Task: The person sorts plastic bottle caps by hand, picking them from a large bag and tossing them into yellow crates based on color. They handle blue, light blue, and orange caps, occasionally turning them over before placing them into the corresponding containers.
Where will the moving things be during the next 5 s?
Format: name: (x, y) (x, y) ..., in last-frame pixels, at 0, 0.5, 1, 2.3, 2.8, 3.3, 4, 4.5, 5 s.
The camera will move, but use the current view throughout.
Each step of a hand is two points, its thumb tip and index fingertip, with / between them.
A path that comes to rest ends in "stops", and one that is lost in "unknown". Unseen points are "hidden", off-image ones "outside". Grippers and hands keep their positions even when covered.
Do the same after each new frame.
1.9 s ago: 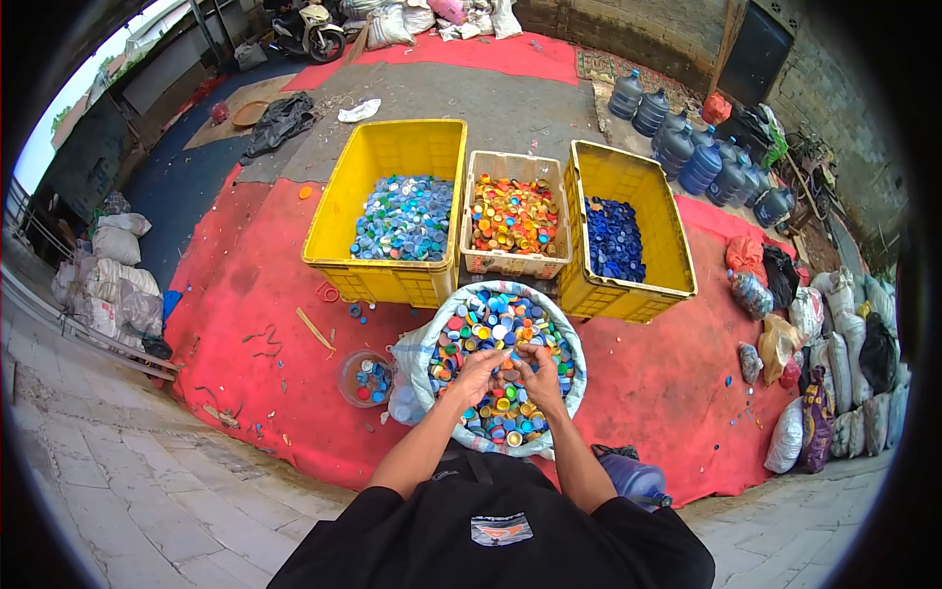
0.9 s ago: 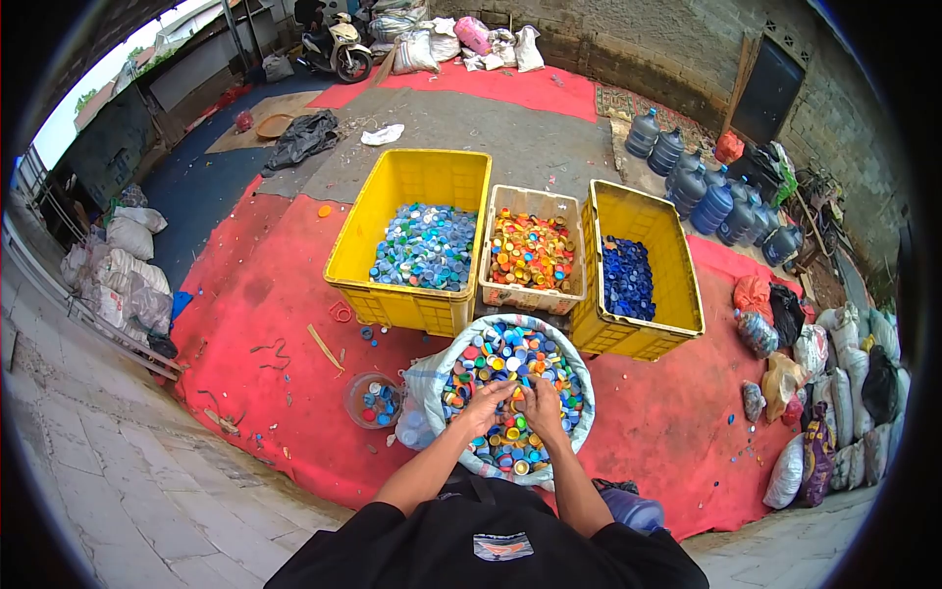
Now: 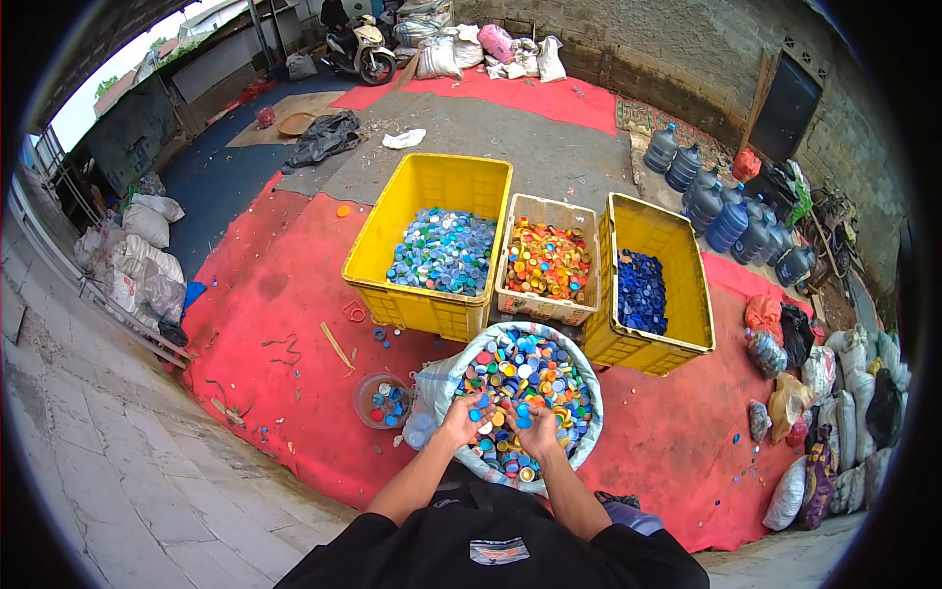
handful of light blue bottle caps: hidden hidden hidden hidden hidden hidden hidden (476, 376) (473, 404)
left hand: (480, 395)/(486, 394) (421, 260)/(448, 271) (441, 375)/(440, 374) (463, 409)/(466, 407) (468, 394)/(470, 393) (483, 367)/(471, 360) (494, 368)/(477, 359) (488, 377)/(480, 371) (477, 386)/(478, 390)
right hand: (530, 406)/(522, 403) (509, 283)/(493, 278) (541, 392)/(540, 385) (491, 348)/(498, 336) (501, 348)/(507, 343) (543, 396)/(542, 394) (557, 400)/(554, 405) (541, 386)/(545, 388) (532, 359)/(553, 353)

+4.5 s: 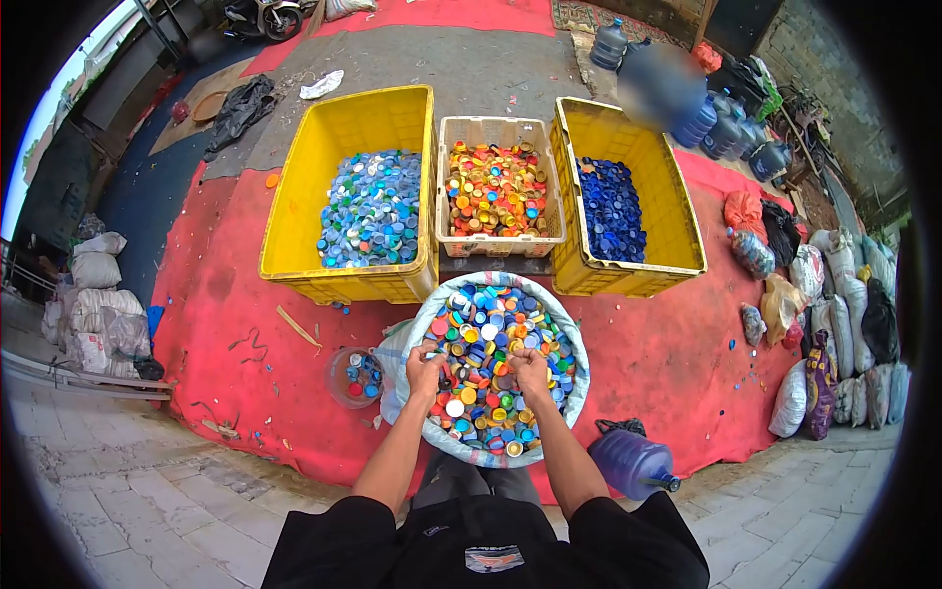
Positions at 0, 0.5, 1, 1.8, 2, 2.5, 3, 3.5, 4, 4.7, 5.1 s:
handful of light blue bottle caps: (431, 356) (433, 395) (432, 401) (457, 387) (463, 384) (477, 375) (479, 416) (479, 424) (480, 418) (465, 416) (467, 426)
left hand: (445, 356)/(434, 349) (433, 374)/(435, 376) (436, 381)/(434, 380) (476, 374)/(471, 367) (481, 379)/(477, 366) (491, 381)/(477, 370) (489, 385)/(496, 393) (479, 394)/(487, 402) (475, 390)/(491, 391) (472, 390)/(481, 386) (480, 394)/(485, 393)
right hand: (509, 356)/(514, 356) (493, 322)/(517, 309) (497, 317)/(514, 313) (556, 375)/(543, 373) (554, 382)/(543, 381) (549, 390)/(541, 387) (506, 406)/(512, 400) (487, 417)/(499, 402) (488, 413)/(500, 395) (480, 411)/(501, 407) (476, 417)/(490, 398)

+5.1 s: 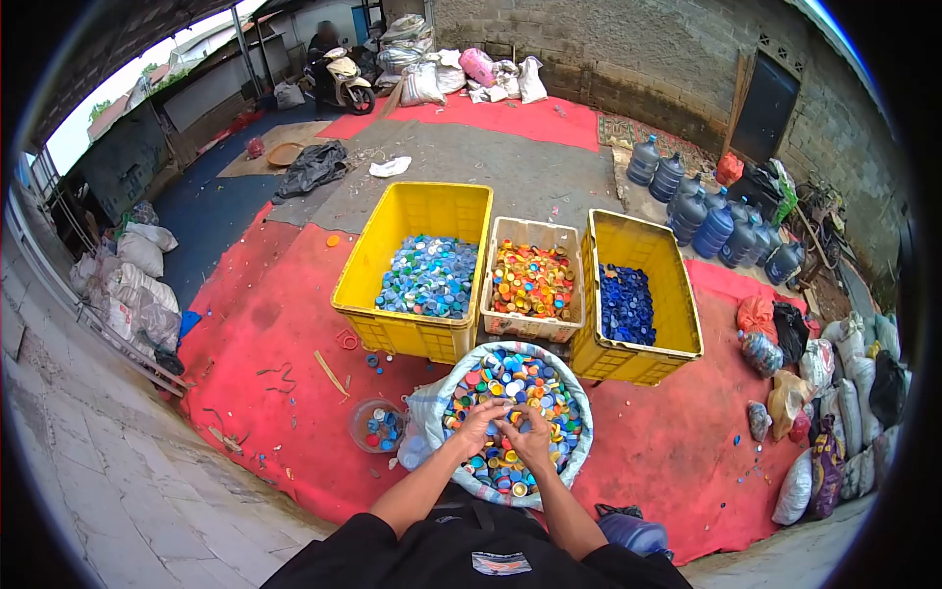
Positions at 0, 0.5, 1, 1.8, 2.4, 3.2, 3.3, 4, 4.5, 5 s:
right hand: (500, 423)/(513, 410) (494, 418)/(510, 403) (497, 416)/(509, 409) (497, 414)/(516, 406) (491, 418)/(510, 405) (500, 420)/(515, 410) (504, 422)/(515, 413) (505, 413)/(515, 404) (506, 409)/(515, 404) (512, 406)/(521, 402)

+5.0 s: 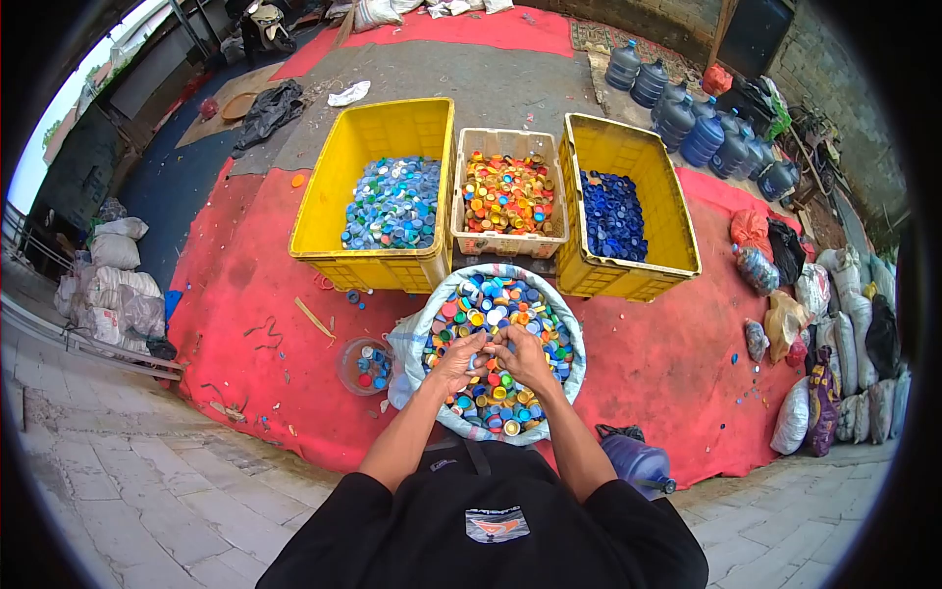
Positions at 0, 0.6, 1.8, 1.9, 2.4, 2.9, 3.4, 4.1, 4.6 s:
handful of light blue bottle caps: (478, 359) (481, 364) hidden hidden (450, 367) (458, 368) (466, 367) (476, 354) (497, 240)
handful of light blue bottle caps: hidden hidden hidden hidden (532, 356) (532, 365) (534, 374) (526, 370) (531, 260)
left hand: (481, 331)/(491, 344) (490, 332)/(503, 340) (496, 342)/(498, 364) (496, 347)/(496, 366) (454, 345)/(461, 339) (471, 351)/(467, 343) (463, 350)/(474, 345) (470, 331)/(483, 337) (470, 214)/(499, 227)
right hand: (488, 349)/(498, 344) (492, 350)/(502, 327) (495, 352)/(517, 347) (496, 356)/(518, 352) (511, 361)/(530, 347) (510, 364)/(518, 355) (538, 351)/(529, 352) (536, 356)/(525, 351) (564, 248)/(533, 246)

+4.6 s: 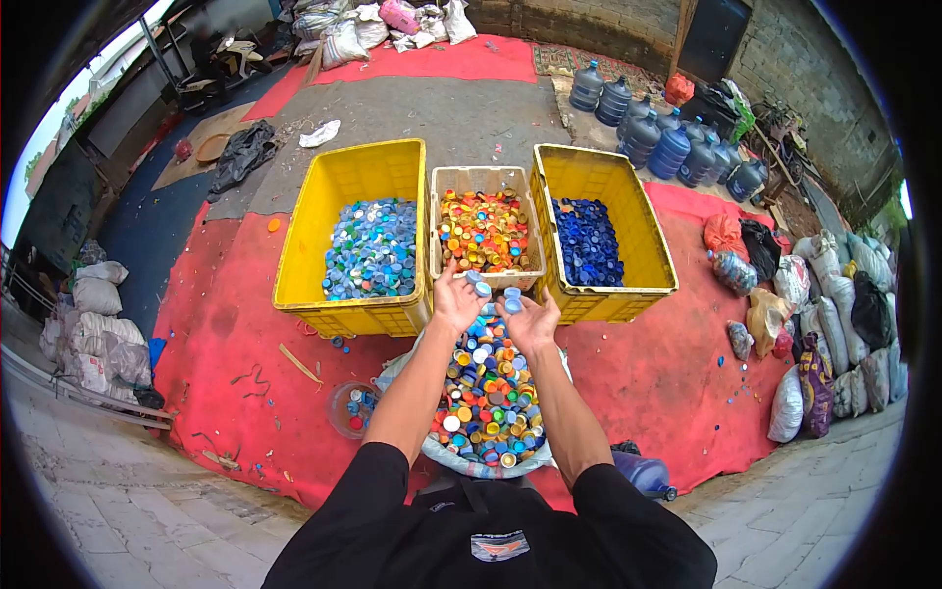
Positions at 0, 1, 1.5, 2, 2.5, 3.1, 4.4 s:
left hand: (450, 261)/(479, 271) (434, 356)/(447, 371) (442, 358)/(453, 362) (467, 362)/(476, 367) (520, 366)/(528, 376) (521, 347)/(526, 353) (504, 244)/(503, 249)
right hand: (544, 287)/(513, 287) (517, 360)/(509, 371) (522, 380)/(511, 395) (541, 382)/(536, 401) (587, 366)/(582, 383) (585, 325)/(585, 321) (512, 231)/(514, 225)

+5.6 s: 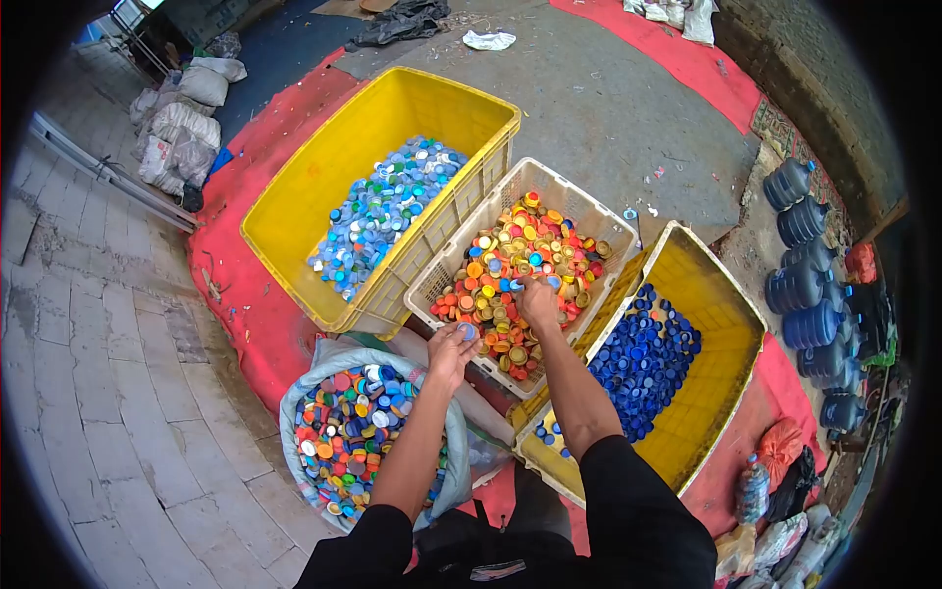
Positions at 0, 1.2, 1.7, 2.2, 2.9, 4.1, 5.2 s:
pale blue bottle cap: (468, 333) (405, 327) hidden hidden hidden hidden hidden
few bright blue bottle caps: (511, 286) (451, 327) hidden hidden hidden hidden hidden
bright blue bottle cap: hidden hidden hidden (506, 284) (481, 311) hidden (458, 338)
pale blue bottle cap: hidden hidden hidden (555, 283) (553, 282) (574, 311) hidden
pale blue bottle cap: hidden hidden hidden (497, 266) hidden (498, 268) (462, 315)
left hand: (464, 328)/(462, 324) (387, 317)/(400, 315) (413, 305)/(420, 315) (505, 286)/(491, 277) (477, 308)/(477, 303) (496, 268)/(490, 258) (461, 313)/(462, 308)
right hand: (520, 293)/(522, 280) (459, 319)/(447, 311) (480, 337)/(483, 336) (534, 411)/(538, 411) (559, 290)/(559, 280) (585, 290)/(579, 294) (536, 254)/(540, 260)

